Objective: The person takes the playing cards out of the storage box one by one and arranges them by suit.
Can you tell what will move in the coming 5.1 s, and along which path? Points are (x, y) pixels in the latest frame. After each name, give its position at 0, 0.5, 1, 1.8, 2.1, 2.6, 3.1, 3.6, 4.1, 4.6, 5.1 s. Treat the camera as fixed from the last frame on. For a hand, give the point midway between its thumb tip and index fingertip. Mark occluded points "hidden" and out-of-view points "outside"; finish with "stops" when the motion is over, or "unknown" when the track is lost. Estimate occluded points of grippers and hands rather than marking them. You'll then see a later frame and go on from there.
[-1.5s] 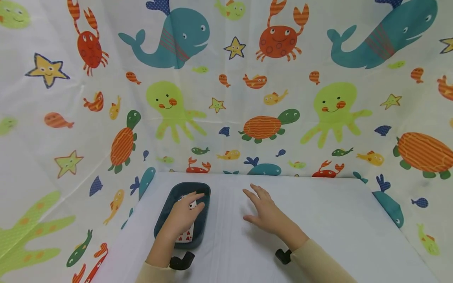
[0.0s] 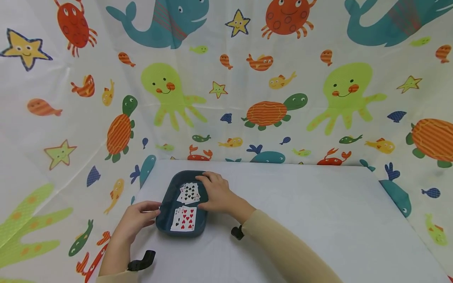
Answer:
ten of spades playing card: (190, 192) (190, 192) (190, 192) (184, 193) (184, 193) (183, 192) (183, 189) (188, 187) (201, 188) (222, 188) (229, 195)
right hand: (192, 192) (181, 193) (177, 194) (181, 195) (181, 195) (180, 193) (177, 190) (180, 187) (195, 187) (215, 188) (224, 195)

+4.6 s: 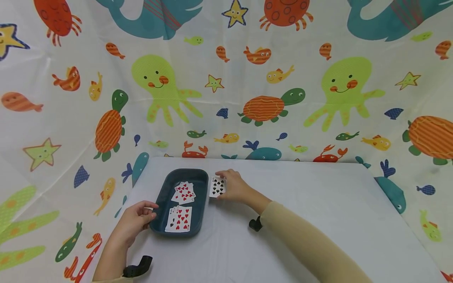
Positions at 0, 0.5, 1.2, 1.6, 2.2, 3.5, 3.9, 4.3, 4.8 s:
ten of spades playing card: (218, 186) (226, 193) (226, 192) stops
right hand: (211, 187) (220, 193) (218, 192) (213, 188) (199, 183) (177, 190) stops

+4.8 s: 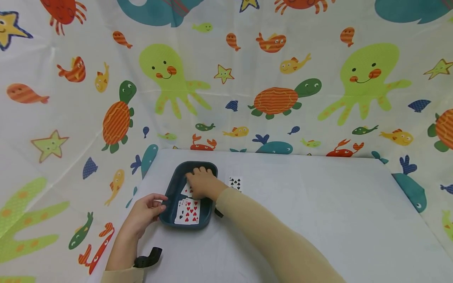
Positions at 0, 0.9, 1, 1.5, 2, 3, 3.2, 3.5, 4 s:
ten of hearts playing card: (190, 189) (187, 184) (186, 184) (189, 182) (198, 181) (240, 184) (247, 186) (251, 187) (254, 186)
right hand: (184, 187) (179, 184) (179, 184) (181, 181) (191, 180) (233, 183) (239, 185) (245, 187) (246, 186)

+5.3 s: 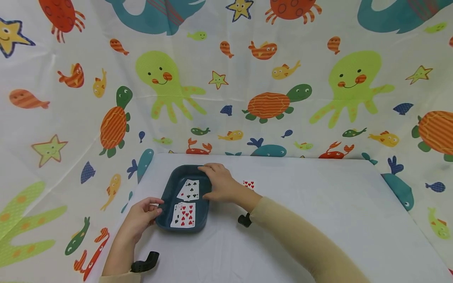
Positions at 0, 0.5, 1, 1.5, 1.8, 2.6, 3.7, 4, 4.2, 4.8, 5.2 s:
five of clubs playing card: (192, 189) (192, 189) (192, 189) (187, 192) (187, 192) (187, 193) (186, 186) (190, 182) (194, 181) (216, 184) (238, 187)
right hand: (196, 183) (184, 188) (180, 191) (182, 192) (182, 190) (183, 191) (179, 184) (183, 182) (187, 181) (209, 183) (230, 186)

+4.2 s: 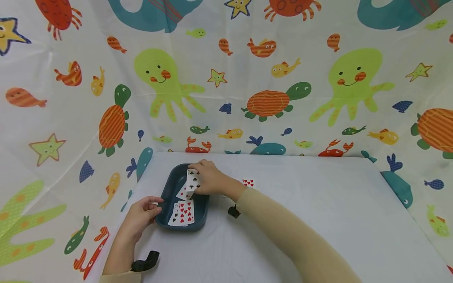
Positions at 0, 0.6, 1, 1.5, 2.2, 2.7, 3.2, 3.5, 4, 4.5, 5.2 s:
five of clubs playing card: (193, 180) (215, 182) (237, 185) (261, 189) (270, 188) stops
right hand: (186, 180) (208, 182) (230, 185) (254, 189) (263, 188) (260, 188) (247, 186) (231, 184) (201, 184) (181, 187) (176, 191)

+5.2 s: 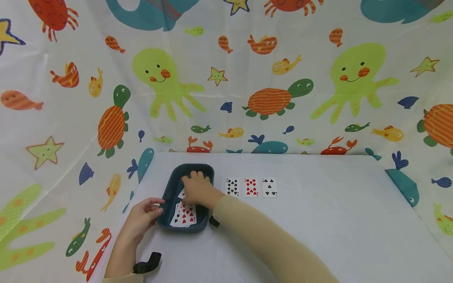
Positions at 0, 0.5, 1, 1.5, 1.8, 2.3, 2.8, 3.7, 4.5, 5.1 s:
six of diamonds playing card: (183, 194) (182, 194) (183, 193) (182, 190) (183, 188) (184, 187) (184, 188) (186, 189) (212, 187) (247, 188)
right hand: (177, 191) (178, 191) (180, 190) (178, 189) (178, 189) (179, 187) (177, 189) (179, 192) (202, 190) (239, 190)

